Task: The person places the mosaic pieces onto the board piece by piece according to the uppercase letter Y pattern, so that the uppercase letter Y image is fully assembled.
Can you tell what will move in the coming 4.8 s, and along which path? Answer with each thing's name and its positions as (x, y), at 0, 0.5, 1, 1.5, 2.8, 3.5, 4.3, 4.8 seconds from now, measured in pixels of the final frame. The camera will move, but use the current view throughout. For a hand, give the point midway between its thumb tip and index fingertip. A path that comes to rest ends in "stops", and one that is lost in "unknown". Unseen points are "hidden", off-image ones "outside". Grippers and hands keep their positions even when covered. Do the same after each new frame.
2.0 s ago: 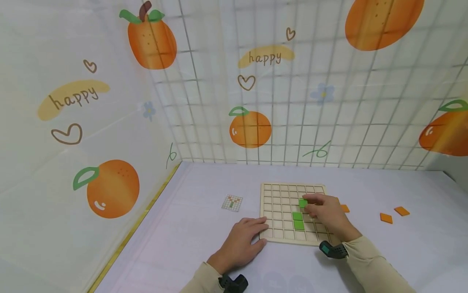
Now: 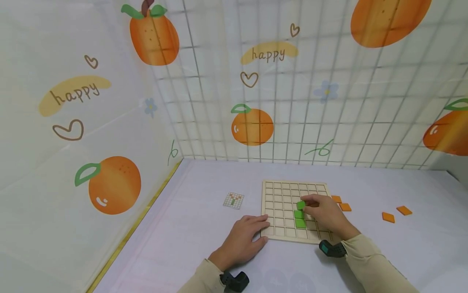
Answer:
right hand: (300, 204) (299, 204) (298, 204) (298, 204) (298, 204) (298, 204) (298, 204) (312, 200)

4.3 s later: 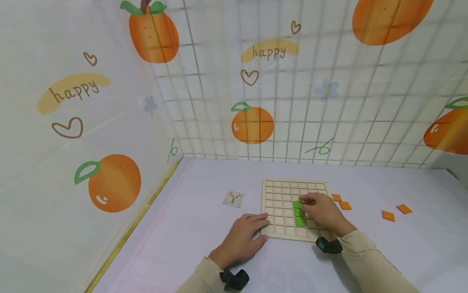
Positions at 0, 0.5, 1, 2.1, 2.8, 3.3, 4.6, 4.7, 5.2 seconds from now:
orange square mosaic tile: (388, 216) (388, 216) hidden (389, 216) (387, 215) (388, 214) (385, 208) (384, 208) (378, 206)
right hand: (298, 202) (312, 199) (352, 203) (394, 213) (386, 215) (386, 213) (386, 205) (385, 205) (379, 204)

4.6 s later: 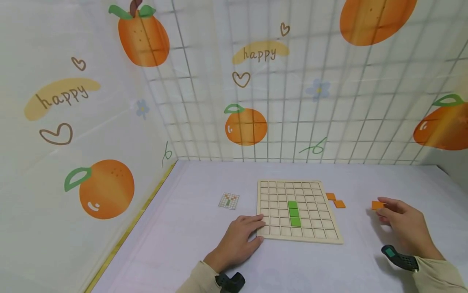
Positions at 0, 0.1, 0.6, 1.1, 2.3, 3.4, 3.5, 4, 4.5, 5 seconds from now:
orange square mosaic tile: (377, 205) (377, 205) (371, 204) (366, 204) (340, 202) (319, 197) (317, 195) (309, 193) (306, 195) (305, 195)
right hand: (379, 202) (378, 203) (372, 202) (364, 201) (338, 198) (317, 193) (315, 192) (308, 191) (304, 193) (304, 194)

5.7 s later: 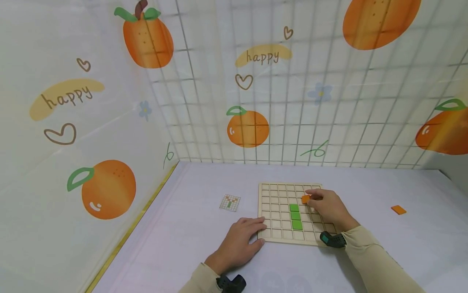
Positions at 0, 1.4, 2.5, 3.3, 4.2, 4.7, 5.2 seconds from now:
right hand: (304, 197) (304, 198) (305, 196) (332, 193) (341, 203) (339, 206) (339, 207)

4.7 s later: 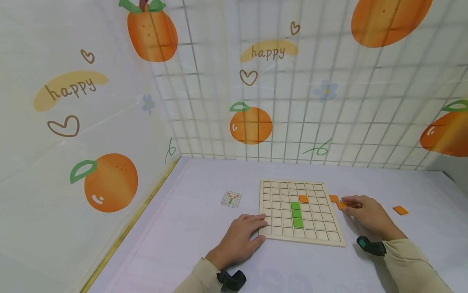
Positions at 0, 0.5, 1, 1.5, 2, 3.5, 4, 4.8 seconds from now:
orange square mosaic tile: (341, 206) (342, 205) (345, 206) (344, 204) (344, 204) (349, 194) (341, 192) (329, 191)
right hand: (341, 205) (340, 206) (343, 206) (343, 204) (343, 202) (348, 191) (341, 188) (328, 189)

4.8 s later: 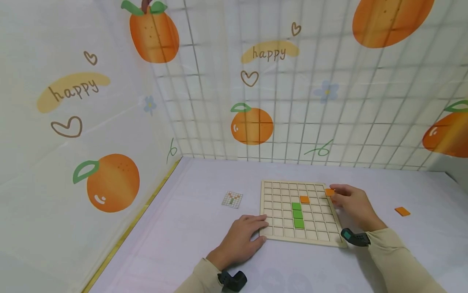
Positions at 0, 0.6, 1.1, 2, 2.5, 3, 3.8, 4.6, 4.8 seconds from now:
orange square mosaic tile: (330, 192) (324, 193) (319, 190) (316, 191) (316, 192) stops
right hand: (329, 190) (324, 190) (319, 188) (316, 188) (316, 188) (315, 189) (314, 190) (316, 188) (321, 186)

